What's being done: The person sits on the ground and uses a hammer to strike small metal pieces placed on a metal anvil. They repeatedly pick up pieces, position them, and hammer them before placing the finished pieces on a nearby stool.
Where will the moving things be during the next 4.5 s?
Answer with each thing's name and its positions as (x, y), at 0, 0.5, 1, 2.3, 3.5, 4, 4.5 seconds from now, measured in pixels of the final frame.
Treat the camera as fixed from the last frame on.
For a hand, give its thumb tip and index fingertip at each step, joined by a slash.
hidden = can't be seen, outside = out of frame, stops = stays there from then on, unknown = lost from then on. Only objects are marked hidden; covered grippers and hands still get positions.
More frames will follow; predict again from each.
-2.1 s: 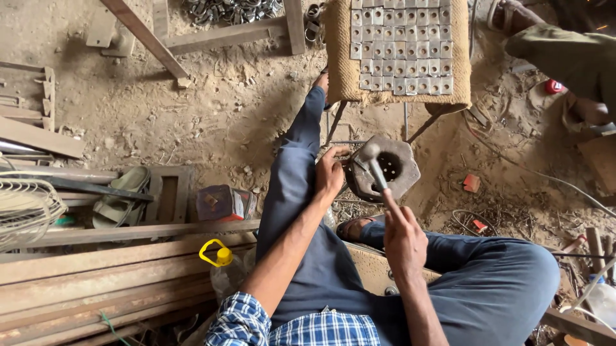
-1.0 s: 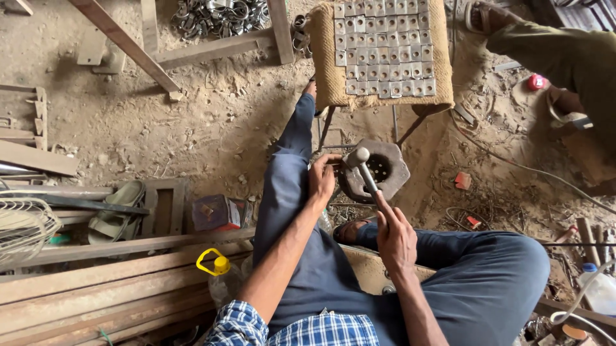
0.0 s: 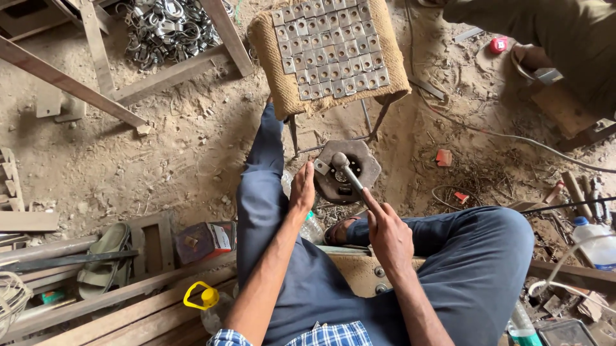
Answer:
left hand: (309, 163)/(312, 158) (306, 162)/(311, 159) (306, 163)/(309, 160) (306, 162)/(313, 159) (305, 163)/(311, 161) (309, 162)/(311, 156) (325, 167)/(317, 160)

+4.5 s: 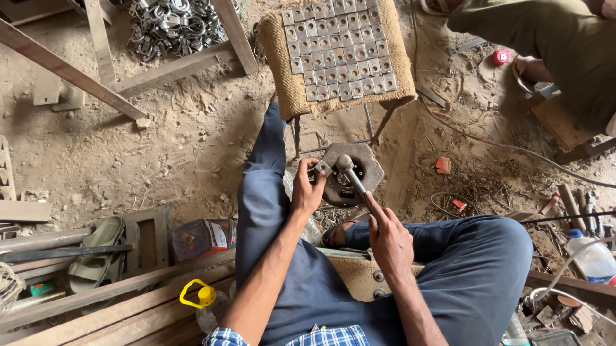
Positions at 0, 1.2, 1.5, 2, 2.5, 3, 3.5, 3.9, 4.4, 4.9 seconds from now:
small square metal plate with hole: (323, 168) (322, 169) (322, 169) (327, 167) (332, 167) (328, 165) (322, 166) (324, 167) (327, 166) (306, 167)
left hand: (326, 169)/(317, 162) (328, 178)/(320, 160) (328, 176)/(319, 159) (315, 163)/(321, 158) (303, 159)/(310, 149) (320, 168)/(321, 155) (327, 171)/(320, 162) (324, 168)/(319, 167) (320, 178)/(326, 172) (304, 172)/(309, 157)
right hand: (371, 216)/(371, 189) (369, 217)/(379, 202) (370, 215)/(384, 211) (373, 216)/(372, 189) (366, 211)/(364, 186) (366, 209)/(363, 183) (376, 217)/(373, 188) stops

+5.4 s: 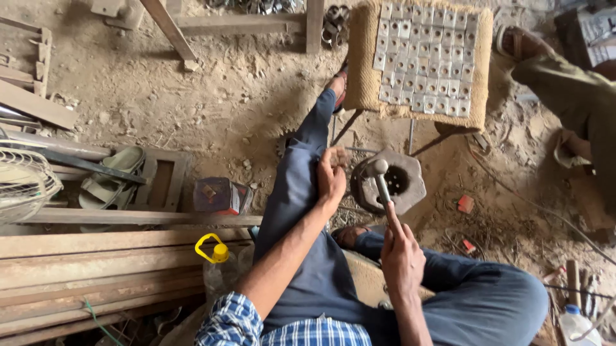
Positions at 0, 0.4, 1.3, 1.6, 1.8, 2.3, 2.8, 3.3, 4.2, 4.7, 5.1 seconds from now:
ball-peen hammer: (382, 186) (407, 188) (405, 193) (403, 192) (403, 193) (383, 183) (405, 187) (406, 194) (405, 194) (406, 194) (410, 183)
small square metal plate with hole: (352, 164) (365, 170) (366, 169) (365, 170) (366, 170) (364, 170) (366, 168) (368, 168) (360, 167) (369, 165) (372, 166)
left hand: (338, 168)/(344, 152) (365, 172)/(358, 163) (349, 177)/(367, 157) (345, 175)/(359, 162) (346, 174)/(358, 158) (345, 169)/(349, 146) (358, 170)/(359, 158) (370, 177)/(371, 161) (363, 177)/(362, 160) (359, 171)/(364, 159) (354, 166)/(366, 160)
right hand: (389, 230)/(392, 203) (404, 229)/(413, 204) (404, 232)/(414, 206) (404, 233)/(414, 206) (405, 234)/(414, 206) (389, 225)/(395, 197) (404, 227)/(412, 201) (403, 235)/(414, 208) (405, 235)/(416, 208) (404, 230)/(416, 207) (409, 222)/(420, 199)

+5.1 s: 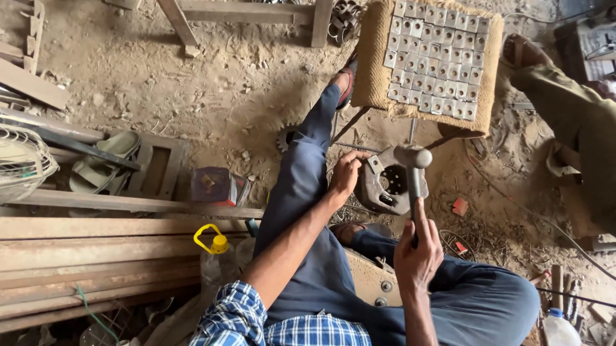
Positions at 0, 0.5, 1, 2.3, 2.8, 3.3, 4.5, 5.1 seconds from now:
ball-peen hammer: (415, 183) (388, 178) (404, 194) (406, 196) (388, 181) (420, 190) (408, 198) (408, 198)
left hand: (357, 163)/(368, 158) (350, 156)/(363, 149) (362, 168)/(366, 157) (359, 155)/(364, 151) (351, 150)/(357, 148) (359, 159)/(361, 154) (361, 166)/(365, 158) (364, 162)/(365, 156)
right hand: (411, 221)/(424, 199) (394, 217)/(397, 191) (404, 236)/(412, 207) (408, 232)/(416, 208) (393, 220)/(397, 195) (412, 226)/(424, 204) (405, 235)/(417, 211) (404, 234)/(417, 210)

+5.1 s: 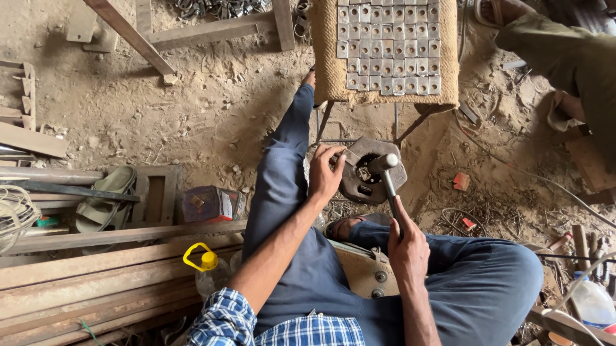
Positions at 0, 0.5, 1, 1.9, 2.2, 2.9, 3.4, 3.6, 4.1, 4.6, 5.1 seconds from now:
ball-peen hammer: (389, 184) (386, 183) (366, 166) (363, 171) (381, 176) (387, 182) (389, 187) (390, 189) (385, 176) (359, 168) (382, 166)
left hand: (344, 155)/(343, 149) (328, 146)/(335, 143) (320, 148)/(328, 140) (321, 148)/(329, 142) (336, 156)/(335, 145) (334, 156)/(334, 150) (335, 155)/(338, 149) (335, 152)/(336, 149) (327, 144)/(331, 144) (329, 145)/(340, 151) (322, 142)/(334, 145)
right hand: (391, 221)/(400, 195) (392, 219)/(395, 195) (372, 205)/(374, 179) (374, 212)/(373, 183) (382, 219)/(392, 193) (386, 220)/(398, 195) (385, 218)/(394, 202) (383, 220)/(377, 221) (390, 216)/(399, 192) (370, 209)/(371, 180) (386, 211)/(392, 182)

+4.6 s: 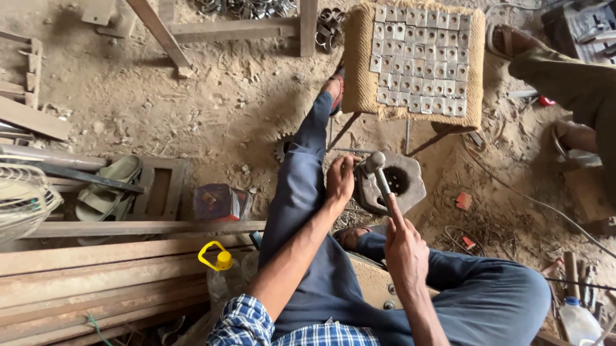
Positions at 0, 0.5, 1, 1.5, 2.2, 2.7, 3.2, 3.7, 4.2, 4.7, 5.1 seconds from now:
ball-peen hammer: (382, 182) (410, 183) (384, 187) (406, 200) (407, 200) (409, 200) (408, 199) (410, 198) (408, 201) (408, 201) (412, 184)
left hand: (350, 156)/(358, 162) (343, 151)/(353, 155) (341, 150)/(352, 156) (373, 178)/(363, 165) (365, 174)/(353, 157) (367, 175)/(359, 161) (369, 176)/(358, 157) (369, 174)/(361, 162) (373, 176)/(363, 160) (367, 176)/(364, 164) (349, 155)/(349, 150)
right hand: (390, 222)/(394, 194) (411, 226)/(420, 199) (394, 227)/(395, 200) (411, 237)/(418, 211) (409, 236)/(416, 213) (412, 234)/(419, 212) (411, 235)/(419, 212) (412, 233)/(421, 210) (412, 237)/(419, 212) (408, 236)/(418, 214) (412, 223)/(423, 199)

